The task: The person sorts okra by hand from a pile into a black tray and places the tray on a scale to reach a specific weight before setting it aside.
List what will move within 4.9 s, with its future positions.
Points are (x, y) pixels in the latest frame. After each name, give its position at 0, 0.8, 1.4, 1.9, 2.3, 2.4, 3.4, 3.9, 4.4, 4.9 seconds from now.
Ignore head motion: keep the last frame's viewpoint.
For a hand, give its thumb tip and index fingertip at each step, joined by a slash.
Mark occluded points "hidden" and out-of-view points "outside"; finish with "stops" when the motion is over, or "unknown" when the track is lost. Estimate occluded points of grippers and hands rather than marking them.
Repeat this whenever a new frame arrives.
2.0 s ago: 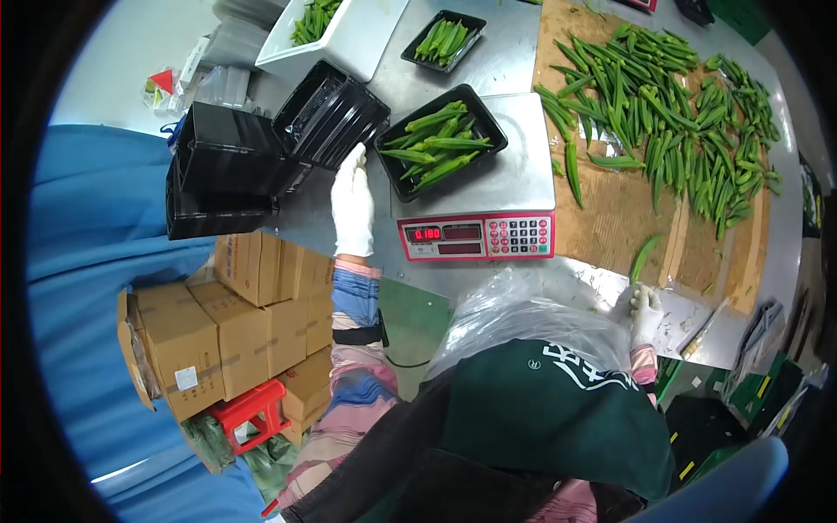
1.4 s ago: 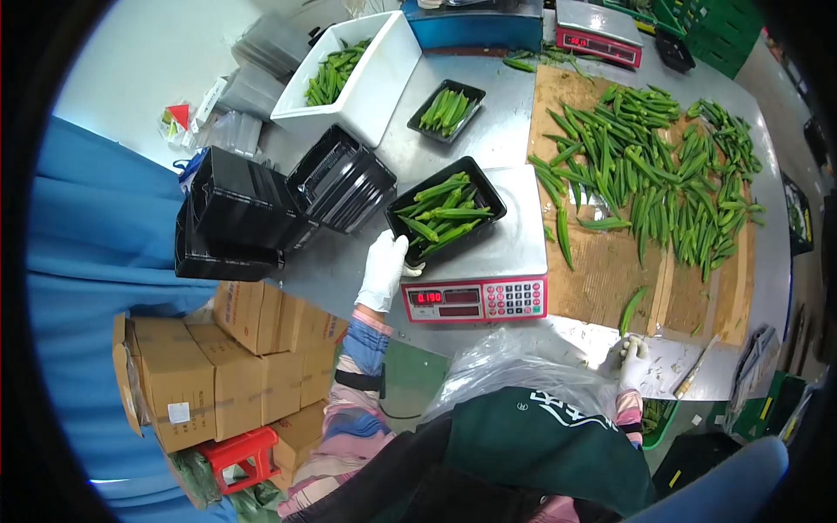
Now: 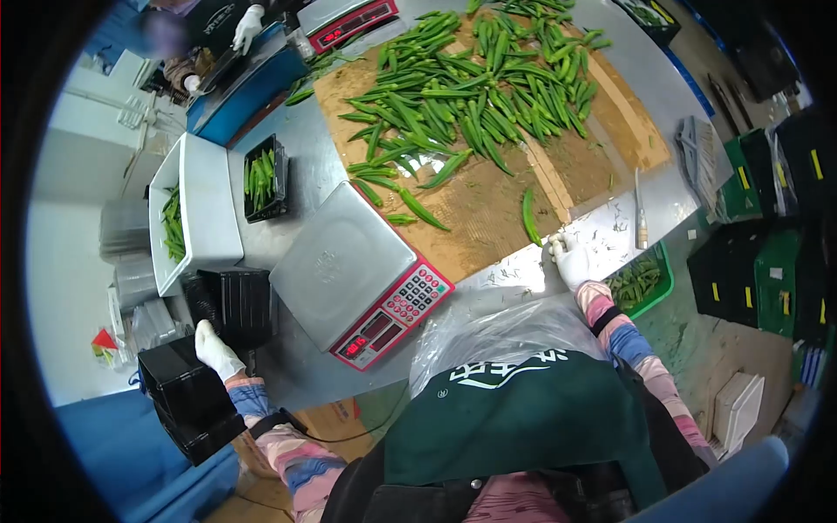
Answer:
black plastic tray: hidden (323, 269) (342, 275) (320, 293) stops
green okra pod: (530, 216) (534, 208) (608, 225) (662, 240) (610, 116) (596, 83) (518, 175) (595, 198) (566, 212) hidden
left hand: (203, 321)/(202, 318) (338, 290)/(332, 292) (404, 274)/(400, 260) (420, 237)/(405, 198) (372, 254)/(381, 226) (391, 239)/(395, 214) (512, 202)/(511, 180) (472, 235)/(468, 234) (501, 192)/(490, 183) (490, 201)/(474, 192)
right hand: (553, 243)/(550, 242) (533, 227)/(530, 217) (448, 169)/(448, 167) (660, 245)/(655, 231) (604, 118)/(605, 113) (588, 82)/(596, 85) (535, 182)/(520, 166) (594, 208)/(588, 200) (563, 215)/(562, 220) (527, 211)/(529, 185)

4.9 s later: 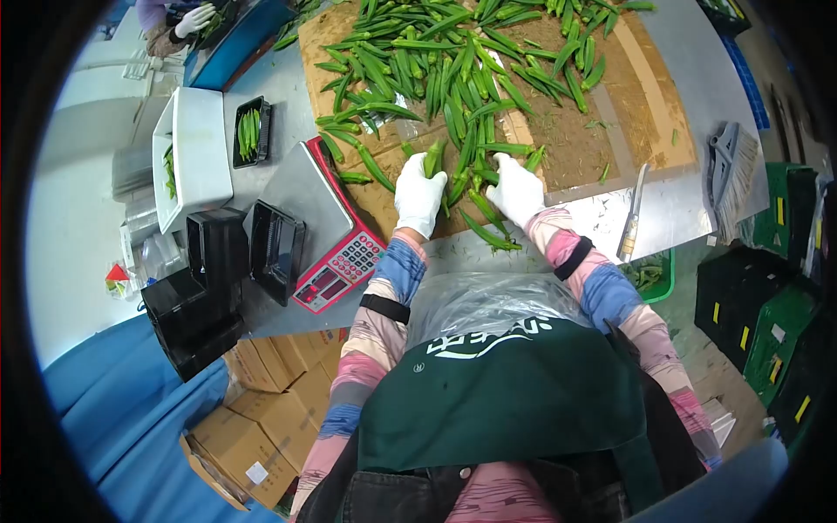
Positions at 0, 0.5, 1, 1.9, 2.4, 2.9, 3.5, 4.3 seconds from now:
bunch of okra pods: (433, 160) (462, 181) (465, 223) (418, 147) (412, 149) (420, 192) (451, 207) (242, 256)
left hand: (443, 173)/(429, 160) (463, 195)/(449, 184) (469, 231)/(470, 212) (433, 158)/(416, 144) (423, 162)/(400, 148) (428, 187)/(432, 160) (418, 195)/(438, 182) (223, 239)/(237, 222)
right hand: (488, 188)/(498, 158) (487, 219)/(492, 202) (544, 180)/(538, 160) (541, 159)/(544, 139) (542, 181)/(544, 164) (474, 164)/(482, 134) (470, 195)/(459, 190) (230, 243)/(261, 226)

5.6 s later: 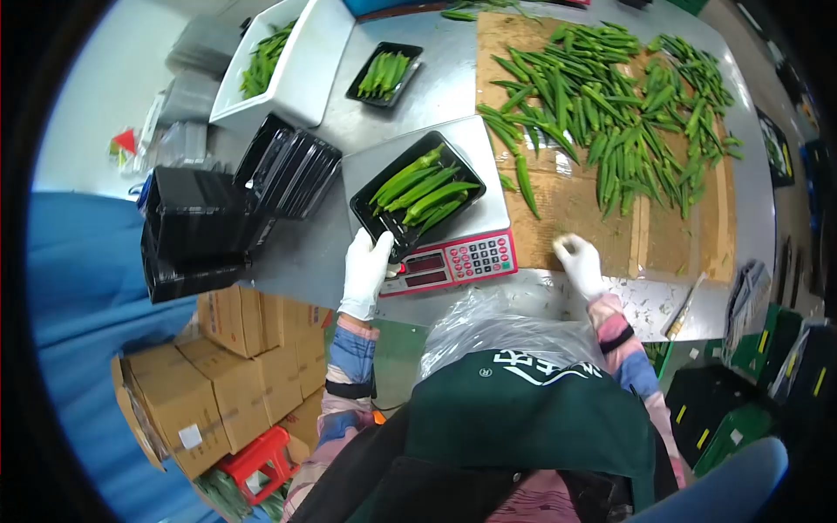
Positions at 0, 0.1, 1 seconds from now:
black plastic tray: (417, 194) (433, 197) (446, 201)
left hand: (390, 235)/(390, 230) (401, 235)/(402, 230) (409, 230)/(410, 225)
right hand: (555, 245)/(557, 243) (545, 222)/(549, 222) (540, 162)/(542, 148)

